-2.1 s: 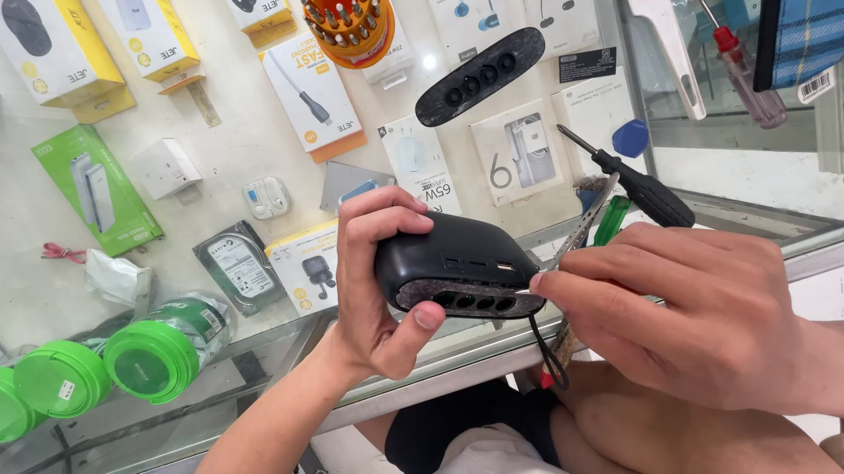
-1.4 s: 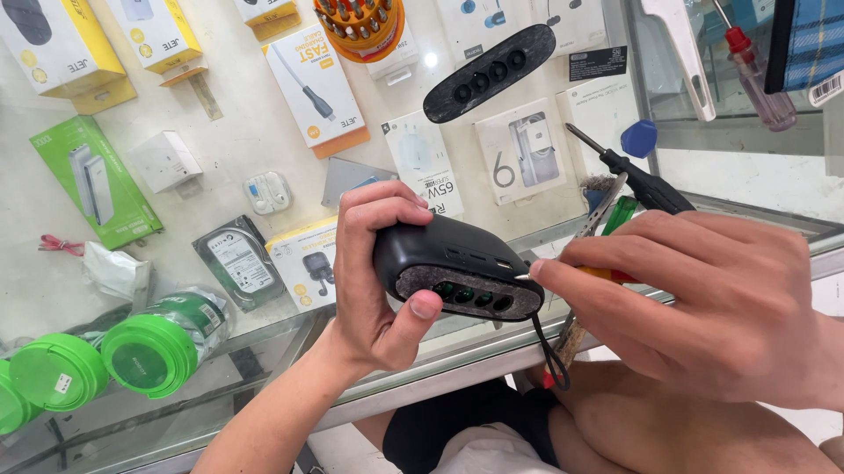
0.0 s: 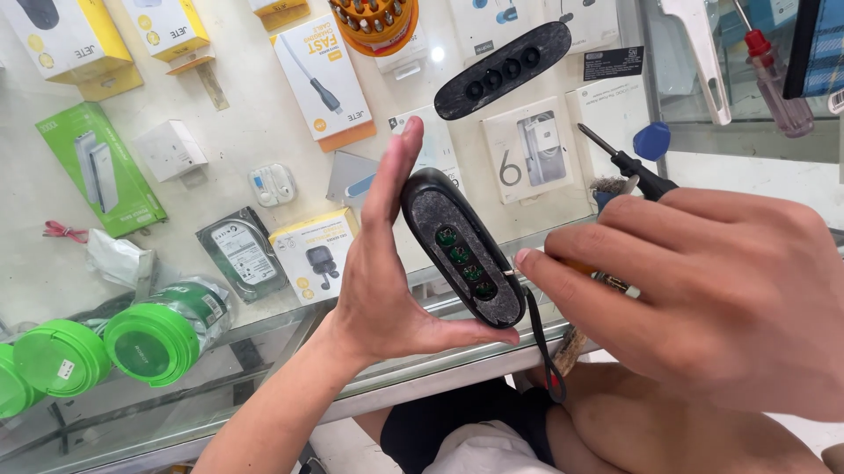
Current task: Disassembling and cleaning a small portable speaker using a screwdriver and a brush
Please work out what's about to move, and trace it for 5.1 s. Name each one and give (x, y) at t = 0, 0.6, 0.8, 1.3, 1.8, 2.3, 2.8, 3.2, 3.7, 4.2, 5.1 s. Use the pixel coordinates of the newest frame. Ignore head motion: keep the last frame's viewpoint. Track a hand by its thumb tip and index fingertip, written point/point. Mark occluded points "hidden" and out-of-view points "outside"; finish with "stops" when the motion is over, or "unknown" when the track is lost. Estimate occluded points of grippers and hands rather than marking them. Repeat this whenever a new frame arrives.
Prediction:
black portable speaker: (462, 248) (456, 253) (455, 254) (465, 252) (461, 254) (462, 255) (462, 255) (464, 255) (458, 290) (466, 298) (486, 314)
red and yellow screwdriver: (596, 274) (570, 247) (503, 282) (565, 293) (502, 282) (495, 284) (505, 281) (512, 282) (517, 297) (523, 313) (637, 349)
left hand: (518, 344)/(393, 146) (505, 313)/(416, 156) (510, 327)/(419, 158) (505, 311)/(429, 158) (509, 313)/(422, 167) (508, 310)/(426, 168) (513, 311)/(429, 171) (516, 319)/(432, 172) (498, 339)/(447, 222) (492, 340)/(462, 235) (480, 330)/(489, 259)
right hand: (570, 264)/(549, 260) (519, 275)/(523, 274) (512, 278)/(519, 278) (549, 285)/(536, 274) (528, 284)/(517, 289) (534, 313)/(515, 284) (520, 278)/(516, 280) (532, 281)/(534, 283) (577, 312)/(553, 288) (565, 322)/(540, 315) (611, 345)/(558, 322)

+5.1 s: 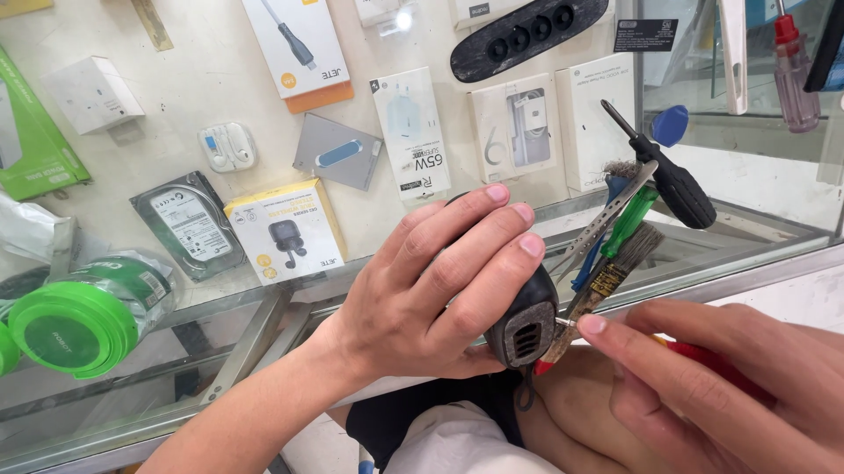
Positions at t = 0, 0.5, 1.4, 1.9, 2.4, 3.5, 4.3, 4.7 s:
black portable speaker: (524, 313) (506, 295) (512, 274) (513, 273) (516, 274) (523, 239) (508, 168) (514, 178)
red and yellow screwdriver: (686, 353) (666, 310) hidden hidden hidden (685, 252) (623, 241) (616, 240)
left hand: (516, 331)/(529, 250) (510, 382)/(510, 206) (551, 372)/(500, 175) (545, 353)/(499, 172) (554, 354)/(499, 164) (539, 300)/(519, 158) (515, 246)/(476, 126) (526, 272)/(482, 127)
right hand: (652, 346)/(594, 320) (607, 311)/(580, 284) (728, 146)/(690, 136) unknown

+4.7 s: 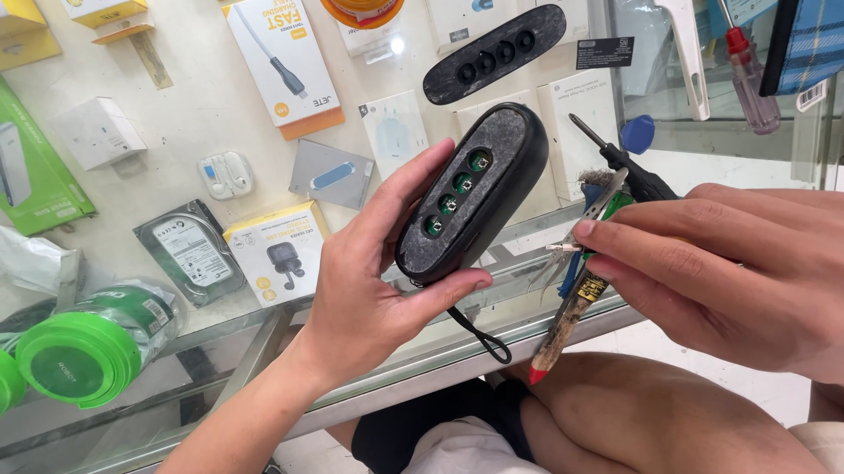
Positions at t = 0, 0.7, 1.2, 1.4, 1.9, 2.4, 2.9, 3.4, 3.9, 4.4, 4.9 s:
black portable speaker: (472, 194) (488, 211) (494, 214) (493, 215) (486, 220) (488, 222) (486, 224) (486, 229) (484, 224) (486, 232) (494, 242)
red and yellow screwdriver: (570, 246) (559, 257) (547, 248) (547, 248) (649, 253) (646, 258) (646, 256) (614, 275) (612, 268) (621, 270) (644, 284)
left hand: (490, 281)/(441, 148) (451, 251)/(455, 181) (473, 256)/(464, 180) (485, 260)/(477, 189) (493, 256)/(448, 163) (471, 258)/(458, 170) (469, 256)/(457, 173) (461, 262)/(454, 179) (465, 263)/(446, 175) (474, 275)/(450, 183) (486, 290)/(463, 184)
right hand: (602, 265)/(582, 230) (585, 275)/(574, 238) (582, 272)/(570, 244) (588, 277)/(575, 241) (592, 268)/(569, 240) (607, 252)/(583, 241) (604, 257)/(571, 242) (620, 267)/(562, 246) (559, 254)/(562, 231) (585, 260)/(565, 243) (585, 277)/(576, 251)

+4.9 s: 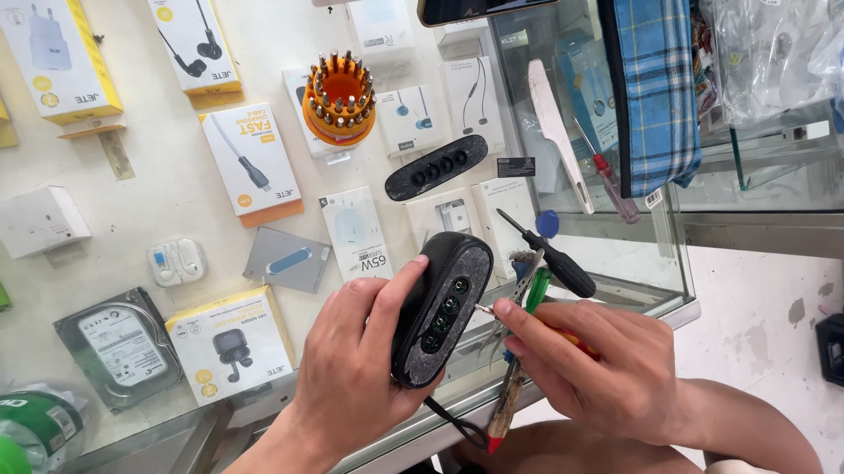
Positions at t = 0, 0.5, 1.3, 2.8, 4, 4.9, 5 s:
black portable speaker: (443, 309) (490, 309) (481, 329) (479, 295) (469, 289) (501, 301) (504, 299)
red and yellow screwdriver: (561, 337) (618, 313) hidden (613, 247) stops
metal tweezers: (526, 279) (526, 279) (526, 279) (526, 279) (526, 279) (564, 299) (567, 299)
screwdriver with clear red handle: (608, 178) (608, 178) (608, 178) (639, 156) (631, 165) stops
left hand: (439, 353)/(416, 263) (517, 335)/(465, 266) (496, 360)/(465, 285) (497, 337)/(462, 249) (481, 319)/(455, 257) (513, 394)/(468, 242) (518, 385)/(469, 238)
right hand: (515, 332)/(505, 310) (571, 338)/(550, 301) (559, 368)/(548, 327) (634, 169)/(654, 166) (578, 254)/(574, 247) (618, 305)/(598, 288) (619, 305)/(602, 287)

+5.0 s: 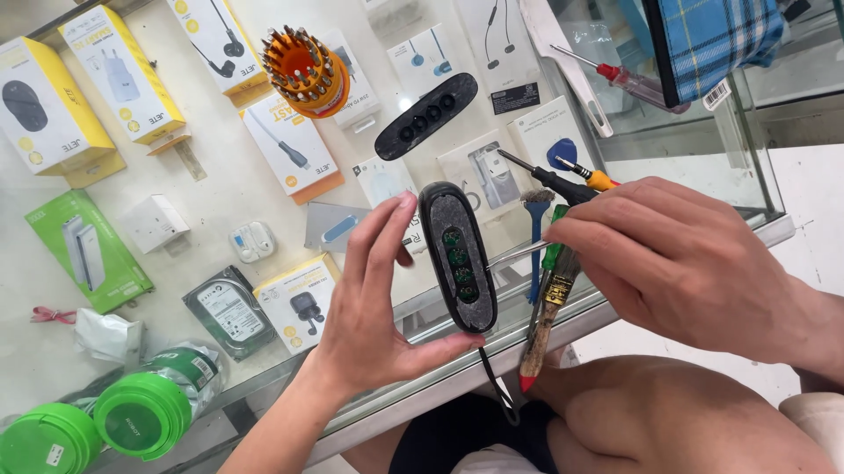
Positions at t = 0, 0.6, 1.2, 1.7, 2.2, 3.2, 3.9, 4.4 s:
black portable speaker: (458, 257) (462, 258) (454, 276) (451, 281) stops
metal tweezers: (530, 249) (534, 221) (512, 240) (501, 251) (478, 255) (460, 257) (466, 259) (473, 261)
left hand: (485, 336)/(409, 203) (497, 334)/(423, 189) (492, 343)/(410, 213) (483, 354)/(411, 216) (480, 357)/(413, 210) (473, 349)/(417, 212) (480, 335)/(416, 213) (483, 322)/(416, 213)
right hand: (577, 251)/(557, 234) (583, 205)/(564, 203) (552, 236)/(548, 227) (561, 247)/(539, 242) (513, 264)/(522, 249) (500, 277)/(500, 243) (501, 250)/(499, 252) (484, 255)/(488, 256)

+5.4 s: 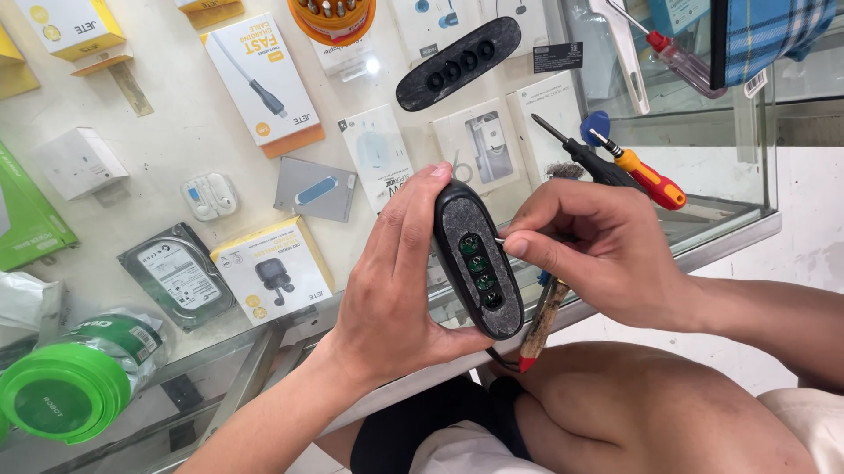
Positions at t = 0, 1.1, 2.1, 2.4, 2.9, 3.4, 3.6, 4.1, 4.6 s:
black portable speaker: (477, 261) (477, 260) (467, 267) (477, 279) (481, 284) (474, 282) (465, 273) (449, 281) (454, 291)
metal tweezers: (504, 241) (501, 239) (520, 245) (533, 258) (538, 263) (533, 259) (527, 249) (492, 240) (487, 248)
left hand: (512, 314)/(439, 181) (512, 315)/(438, 181) (506, 360)/(455, 180) (492, 368)/(471, 193) (480, 368)/(475, 201) (499, 352)/(460, 203) (507, 330)/(430, 196) (493, 371)/(437, 196) (470, 391)/(463, 198)
right hand: (511, 242)/(518, 247) (506, 241)/(530, 242) (535, 251)/(546, 240) (553, 261)/(565, 256) (567, 272)/(582, 265) (558, 265)/(585, 266) (548, 256)/(556, 247) (556, 237)/(508, 229) (507, 224)/(516, 238)

